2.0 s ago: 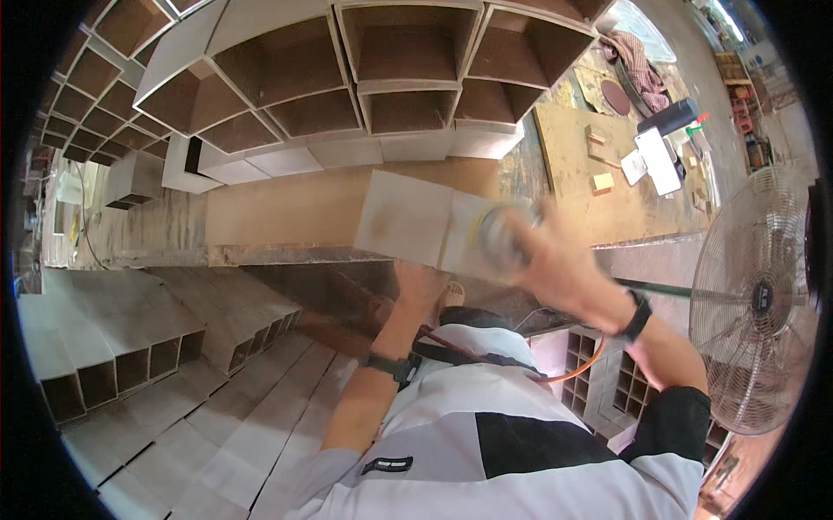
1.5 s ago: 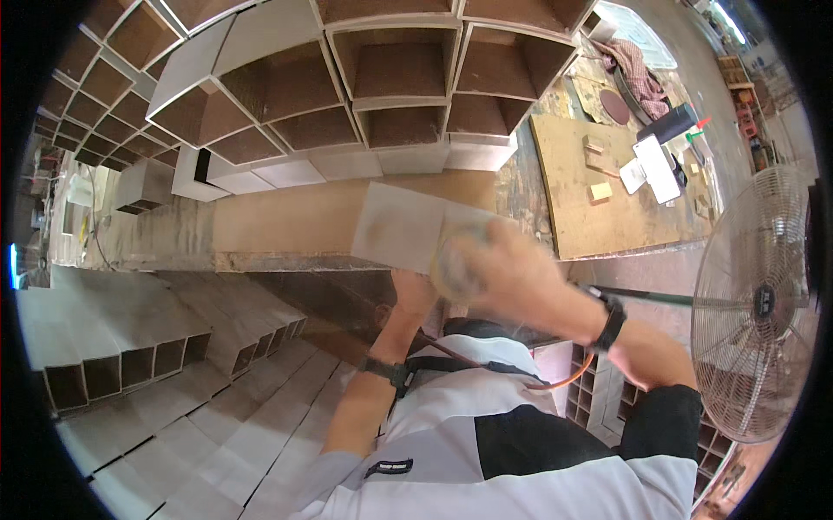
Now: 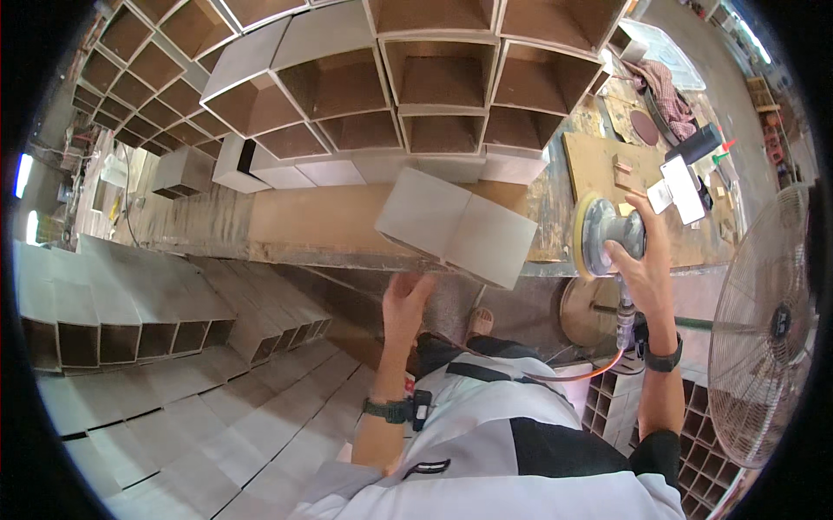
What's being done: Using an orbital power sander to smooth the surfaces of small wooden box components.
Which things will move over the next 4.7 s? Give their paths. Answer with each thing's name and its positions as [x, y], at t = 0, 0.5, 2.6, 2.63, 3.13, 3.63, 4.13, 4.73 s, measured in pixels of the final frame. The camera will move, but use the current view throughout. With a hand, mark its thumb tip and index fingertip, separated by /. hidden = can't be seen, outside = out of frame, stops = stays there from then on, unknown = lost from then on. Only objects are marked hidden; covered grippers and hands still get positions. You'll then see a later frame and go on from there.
pneumatic orbital sander: [608, 237] [462, 242] [526, 226] [529, 229] [526, 236] [495, 280] [532, 245] [662, 221]
small white wooden box: [422, 214] [431, 235] [444, 237] [445, 238] [443, 235] [442, 239] [436, 238] [424, 225]
small white wooden box: [492, 243] [503, 267] [508, 269] [509, 267] [508, 267] [516, 250] [500, 268] [499, 231]
left hand: [430, 270]/[436, 275] [481, 270]/[473, 247] [492, 280]/[482, 252] [489, 278]/[482, 250] [482, 279]/[475, 248] [484, 273]/[476, 243] [477, 268]/[470, 246] [473, 258]/[465, 243]
right hand: [615, 242]/[631, 198] [478, 252]/[465, 208] [526, 240]/[524, 208] [526, 252]/[522, 218] [531, 273]/[519, 237] [513, 292]/[502, 260] [536, 262]/[530, 225] [670, 224]/[683, 205]

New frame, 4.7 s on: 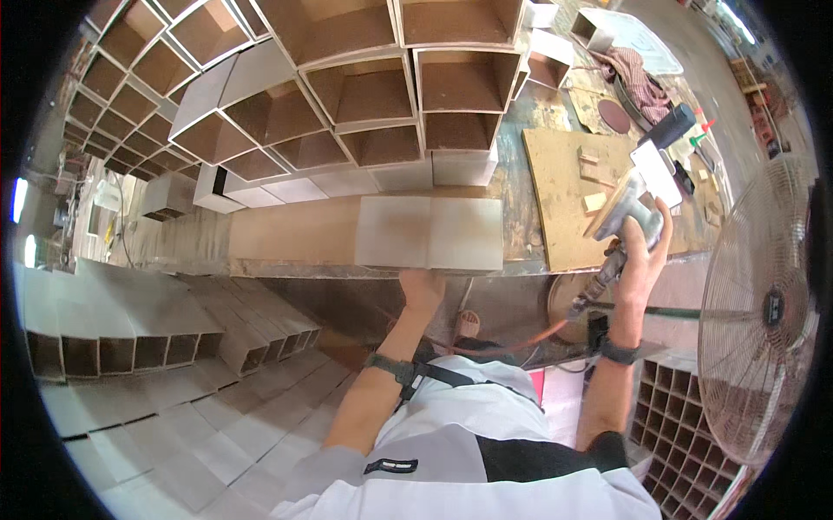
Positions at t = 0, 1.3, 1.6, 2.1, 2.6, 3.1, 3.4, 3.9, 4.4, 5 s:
pneumatic orbital sander: [626, 214] [580, 226] [592, 233] [598, 239] [555, 189] [464, 204] [440, 206] [392, 217] [396, 235] [484, 220]
small white wooden box: [393, 233] [376, 223] [376, 223] [376, 223] [388, 223] [395, 233] [407, 239] [395, 247] [391, 240] [412, 240]
small white wooden box: [466, 235] [464, 224] [469, 225] [442, 222] [461, 222] [466, 257] [485, 265] [489, 270] [495, 250] [483, 264]
left hand: [441, 263]/[433, 248] [458, 248]/[461, 238] [490, 244]/[486, 236] [490, 268]/[468, 258] [442, 250]/[432, 241] [438, 260]/[437, 248] [453, 273]/[452, 258] [457, 275]/[454, 252] [457, 271]/[449, 243] [456, 276]/[449, 254]
right hand: [633, 218]/[650, 196] [602, 239]/[580, 234] [613, 247]/[593, 237] [620, 248]/[601, 237] [562, 190]/[565, 143] [475, 215]/[480, 157] [448, 215]/[442, 164] [401, 226]/[391, 192] [411, 266]/[391, 230] [483, 243]/[485, 202]

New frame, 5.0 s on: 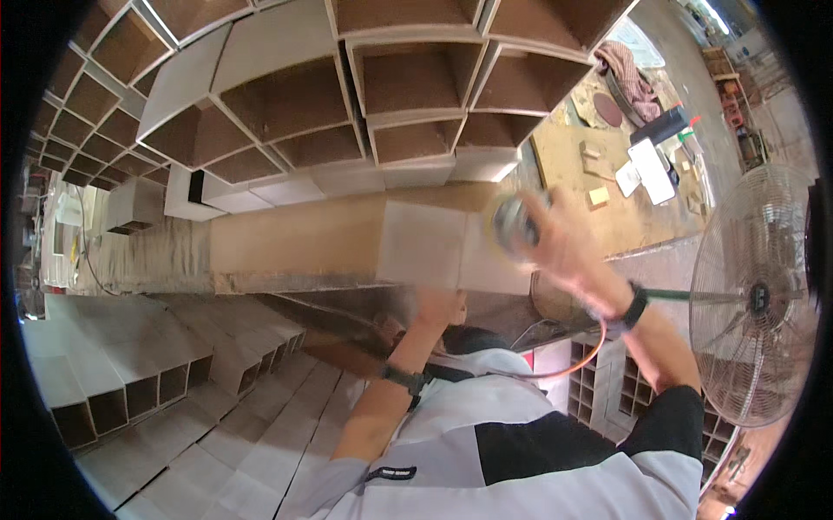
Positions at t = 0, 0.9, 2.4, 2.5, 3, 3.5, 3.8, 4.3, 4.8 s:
pneumatic orbital sander: [513, 225] [518, 239] [592, 248] [596, 244] [535, 214] [383, 278] [364, 278] [390, 225] [454, 235]
small white wooden box: [422, 244] [417, 244] [362, 232] [364, 242] [373, 236] [364, 252] [366, 245] [376, 261] [379, 254]
small white wooden box: [493, 263] [484, 261] [446, 250] [439, 249] [454, 246] [464, 259] [480, 255] [463, 267] [452, 281]
left hand: [466, 277]/[458, 254] [460, 268]/[456, 243] [391, 265]/[404, 244] [390, 262]/[401, 244] [422, 272]/[404, 251] [442, 280]/[423, 253] [441, 276]/[429, 253] [438, 282]/[428, 258] [431, 284]/[418, 255]
right hand: [512, 249]/[514, 206] [517, 260]/[516, 229] [619, 250]/[610, 235] [618, 244]/[612, 224] [546, 223]/[547, 174] [403, 286]/[374, 247] [387, 273]/[364, 234] [383, 252]/[372, 218] [447, 292]/[442, 258]

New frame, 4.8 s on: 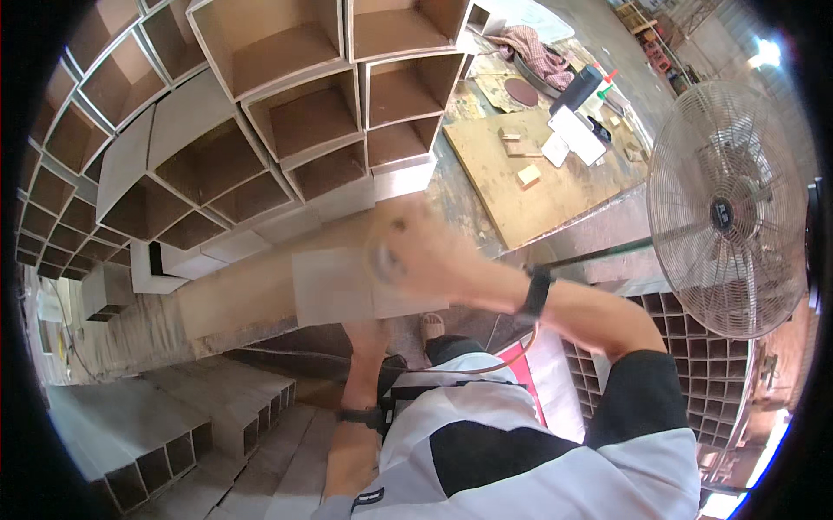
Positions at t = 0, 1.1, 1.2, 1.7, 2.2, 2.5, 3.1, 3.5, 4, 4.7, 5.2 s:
pneumatic orbital sander: [388, 250] [394, 313] [413, 256] [497, 208] [588, 169] [570, 163] [562, 168] [576, 207] [558, 222] [519, 208] [536, 190]
small white wooden box: [332, 286] [325, 295] [331, 285] [328, 283] [327, 284] [277, 327] [96, 365] [68, 317] [80, 296] [70, 296] [70, 296]
small white wooden box: [407, 295] [395, 275] [399, 290] [400, 276] [396, 271] [351, 292] [118, 324] [95, 295] [107, 278] [91, 284] [91, 284]
pair of white wooden boxes: [161, 169] [161, 169] [161, 169] [161, 169] [161, 169] [161, 169] [161, 169] [161, 169] [161, 169] [161, 169] [177, 155]
left hand: [388, 303]/[369, 280] [386, 300]/[369, 283] [384, 297]/[371, 280] [372, 293]/[363, 278] [369, 307]/[363, 289] [328, 329]/[314, 314] [119, 365]/[113, 355] [83, 321]/[81, 316] [94, 300]/[92, 294] [121, 309]/[109, 304] [204, 162]/[189, 161]
right hand: [396, 302]/[383, 273] [411, 317]/[388, 287] [420, 284]/[405, 252] [504, 204]/[507, 168] [601, 184]/[580, 172] [582, 180]/[559, 151] [573, 189]/[536, 157] [600, 220]/[552, 181] [577, 239]/[534, 194] [535, 238]/[510, 209] [555, 204]/[532, 196]

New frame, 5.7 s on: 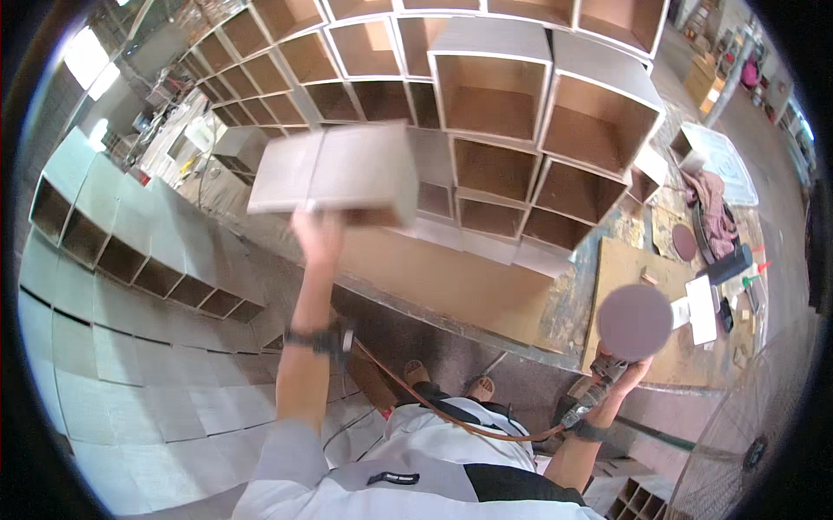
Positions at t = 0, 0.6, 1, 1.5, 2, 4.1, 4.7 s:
pneumatic orbital sander: [633, 326] [473, 320] [444, 294] [449, 275] [482, 342] [623, 371] [595, 342]
pair of white wooden boxes: [332, 173] [461, 323] [465, 321] [473, 321] [462, 322] [455, 290] [465, 281]
left hand: [331, 199]/[334, 191] [482, 346]/[477, 316] [491, 354]/[488, 326] [483, 349]/[486, 324] [486, 344]/[481, 310] [441, 300]/[457, 292] [453, 294]/[467, 285]
right hand: [646, 339]/[638, 326] [481, 335]/[486, 288] [452, 303]/[454, 267] [440, 310]/[439, 275] [493, 349]/[497, 315] [626, 375]/[652, 361] [593, 351]/[621, 325]

